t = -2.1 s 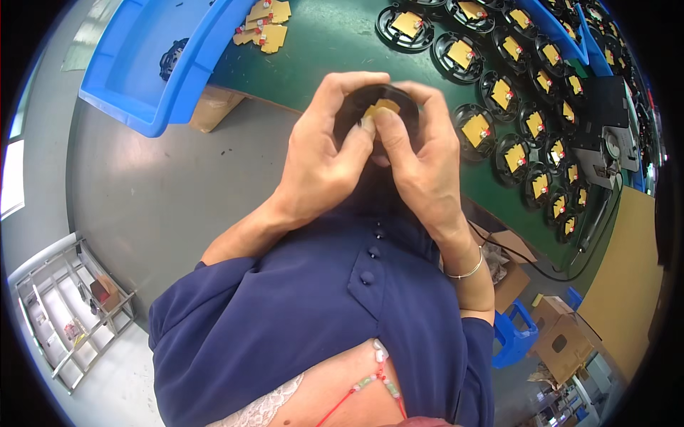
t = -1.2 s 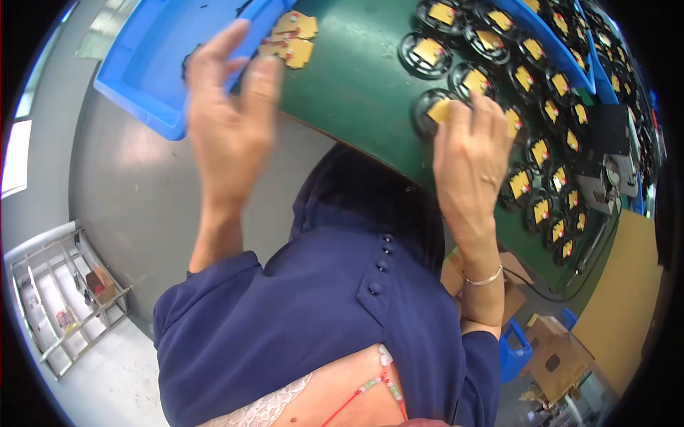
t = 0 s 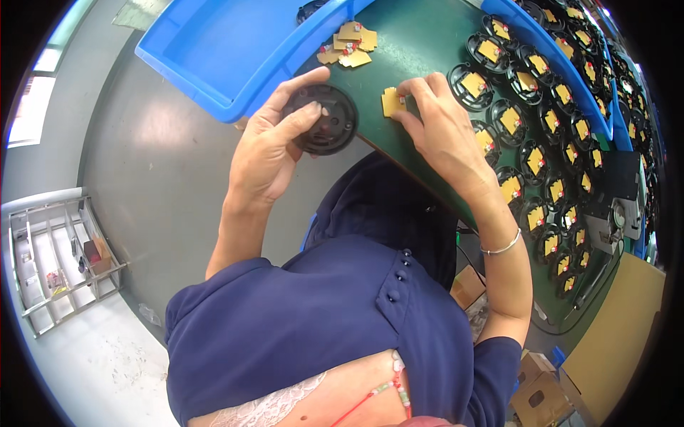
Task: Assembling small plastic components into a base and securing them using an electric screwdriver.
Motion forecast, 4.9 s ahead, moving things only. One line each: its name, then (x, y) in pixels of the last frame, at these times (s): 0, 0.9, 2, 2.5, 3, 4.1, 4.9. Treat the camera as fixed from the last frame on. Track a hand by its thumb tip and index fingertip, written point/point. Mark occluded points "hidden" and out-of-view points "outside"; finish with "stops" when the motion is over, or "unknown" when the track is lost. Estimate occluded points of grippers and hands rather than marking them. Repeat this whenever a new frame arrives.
round black plastic base: (320, 120) (412, 151) (443, 172) (445, 161) (579, 241) hidden hidden
small yellow circuit board: (393, 101) (433, 148) (444, 171) (456, 161) (583, 238) hidden hidden
round black plastic base: (311, 11) hidden hidden hidden hidden outside (330, 127)
left hand: (315, 106)/(318, 81) (407, 110)/(422, 118) (441, 182)/(466, 146) (447, 158)/(457, 125) (314, 11)/outside outside (304, 94)/(336, 94)
right hand: (399, 116)/(407, 94) (431, 171)/(454, 141) (443, 171)/(451, 158) (455, 186)/(488, 131) (577, 246)/(593, 243) (343, 48)/(346, 30) (398, 105)/(410, 84)

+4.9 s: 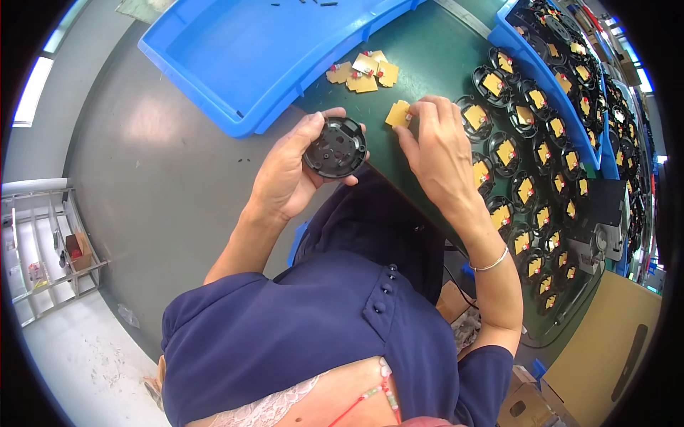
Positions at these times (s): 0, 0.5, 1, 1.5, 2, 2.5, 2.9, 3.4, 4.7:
round black plastic base: (335, 147) (393, 164) (401, 173) (416, 182) (423, 191) (444, 213) (450, 206) (481, 222) (468, 269)
small yellow circuit board: (399, 114) (393, 161) (407, 172) (417, 183) (425, 190) (446, 211) (453, 204) (483, 222) hidden
left hand: (314, 113)/(344, 115) (377, 132)/(401, 133) (405, 173)/(411, 147) (413, 185)/(423, 149) (423, 193)/(429, 162) (434, 218)/(456, 191) (443, 205)/(458, 177) (477, 220)/(494, 197) (452, 257)/(487, 247)
right hand: (402, 131)/(416, 111) (397, 183)/(415, 156) (410, 189)/(425, 166) (415, 206)/(442, 177) (422, 211)/(445, 187) (438, 213)/(447, 201) (450, 226)/(485, 187) (471, 238)/(515, 217) (457, 254)/(482, 246)

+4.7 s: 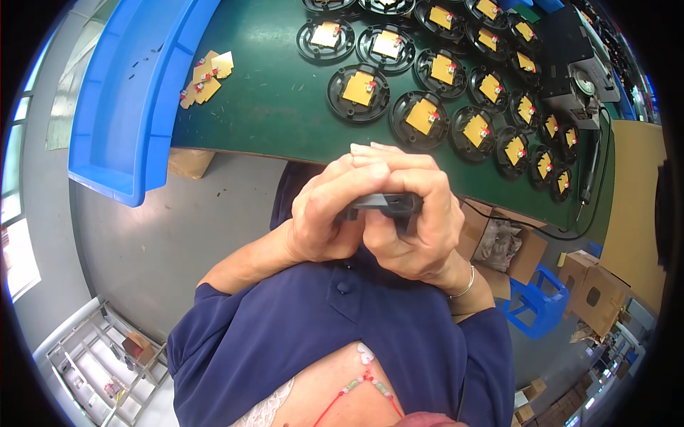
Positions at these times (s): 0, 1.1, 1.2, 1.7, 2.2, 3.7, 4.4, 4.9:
round black plastic base: (382, 206) (366, 146) (366, 147) (383, 155) (368, 131) (564, 148) hidden hidden
small yellow circuit board: hidden (370, 144) (372, 146) (393, 150) (371, 129) hidden hidden hidden
left hand: (373, 197)/(376, 171) (359, 146)/(359, 103) (362, 149)/(365, 106) (371, 163)/(382, 117) (364, 129)/(364, 95) (267, 139)/(244, 103) (189, 232)/(195, 220) (139, 204)/(153, 191)
right hand: (358, 196)/(380, 172) (373, 163)/(388, 133) (373, 167)/(388, 138) (374, 152)/(391, 126) (373, 155)/(404, 91) (564, 135)/(569, 121) (368, 135)/(337, 117) (220, 128)/(222, 116)

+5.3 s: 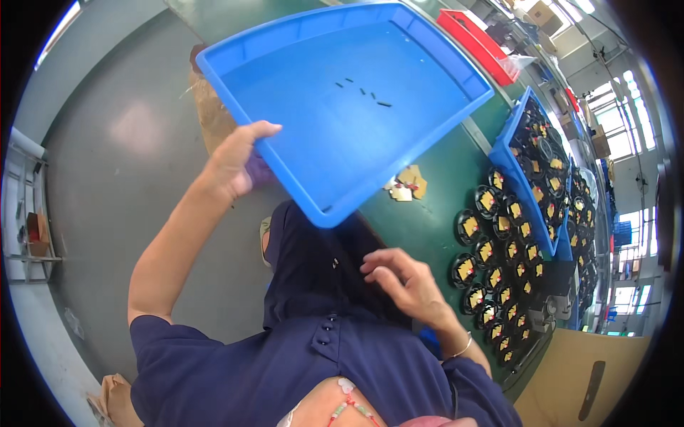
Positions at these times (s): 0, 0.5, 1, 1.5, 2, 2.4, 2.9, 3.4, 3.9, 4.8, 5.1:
empty blue plastic tray: (342, 107) outside (450, 2) (445, 2) (311, 22) (302, 40) stops
brown paper sack: (216, 117) (216, 117) (216, 117) (216, 117) (216, 117) (225, 127) (240, 125) (246, 163) (234, 179) (244, 165) (243, 164)
left hand: (279, 115)/(281, 121) outside outside outside (221, 12)/(218, 19) (182, 73)/(190, 81) (223, 97)/(221, 103) (210, 197)/(217, 194) (233, 222)/(233, 211) (245, 226)/(251, 233) (244, 224)/(249, 231)
right hand: (375, 271)/(369, 258) (442, 308)/(435, 297) (455, 308)/(449, 299) (456, 311)/(448, 301) (417, 294)/(409, 284) (363, 273)/(357, 265) (312, 251)/(309, 243) (267, 202)/(264, 201) (234, 197)/(231, 193) (215, 193)/(214, 186) (214, 194)/(213, 187)

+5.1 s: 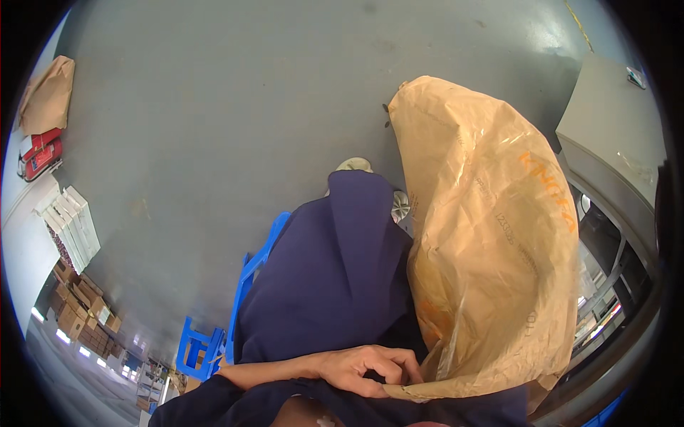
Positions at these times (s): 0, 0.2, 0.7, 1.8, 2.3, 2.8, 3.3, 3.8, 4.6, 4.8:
brown paper sack: (486, 240) (486, 239) (486, 239) (489, 240) (494, 302) (493, 332) (499, 345) stops
round black plastic base: hidden hidden hidden hidden hidden hidden outside (506, 421) outside outside
left hand: (384, 397)/(373, 399) (385, 396)/(376, 399) (389, 400)/(381, 399) (393, 401)/(396, 398) (413, 386)/(433, 366) (407, 396)/(412, 377) outside outside/(528, 414) outside outside
right hand: (408, 101)/(418, 90) (406, 103)/(417, 93) (405, 101)/(417, 90) (411, 100)/(426, 89) (504, 201)/(516, 182) outside outside outside outside outside

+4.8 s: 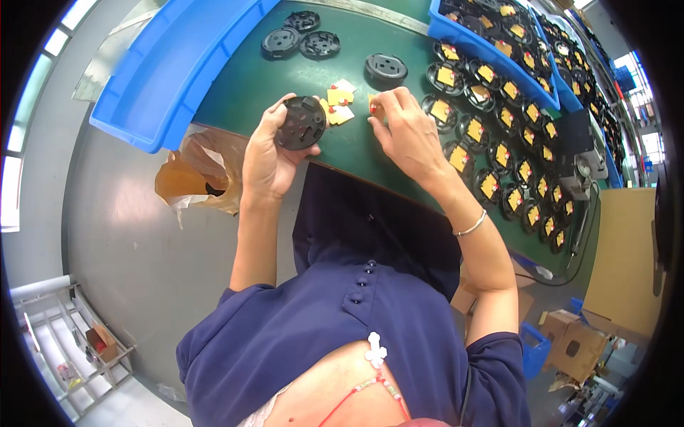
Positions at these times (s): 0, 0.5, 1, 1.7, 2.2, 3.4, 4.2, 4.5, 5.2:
round black plastic base: (299, 122) (326, 159) (322, 176) (381, 162) (394, 160) (442, 189) (451, 180) (455, 180) (545, 185)
small yellow circuit board: (375, 106) (376, 142) (378, 151) (380, 157) (396, 158) (442, 187) (453, 179) (458, 180) (540, 180)
left hand: (278, 108)/(297, 100) (300, 141)/(324, 130) (295, 162)/(318, 149) (369, 140)/(380, 133) (390, 165)/(392, 134) (426, 193)/(448, 161) (445, 183)/(453, 153) (452, 182)/(459, 152) (360, 48)/(357, 43)
right hand: (373, 120)/(378, 107) (369, 155)/(379, 142) (384, 151)/(393, 137) (388, 174)/(396, 148) (398, 171)/(415, 137) (437, 189)/(444, 175) (458, 193)/(478, 154) (460, 202)/(476, 154) (544, 182)/(554, 168)

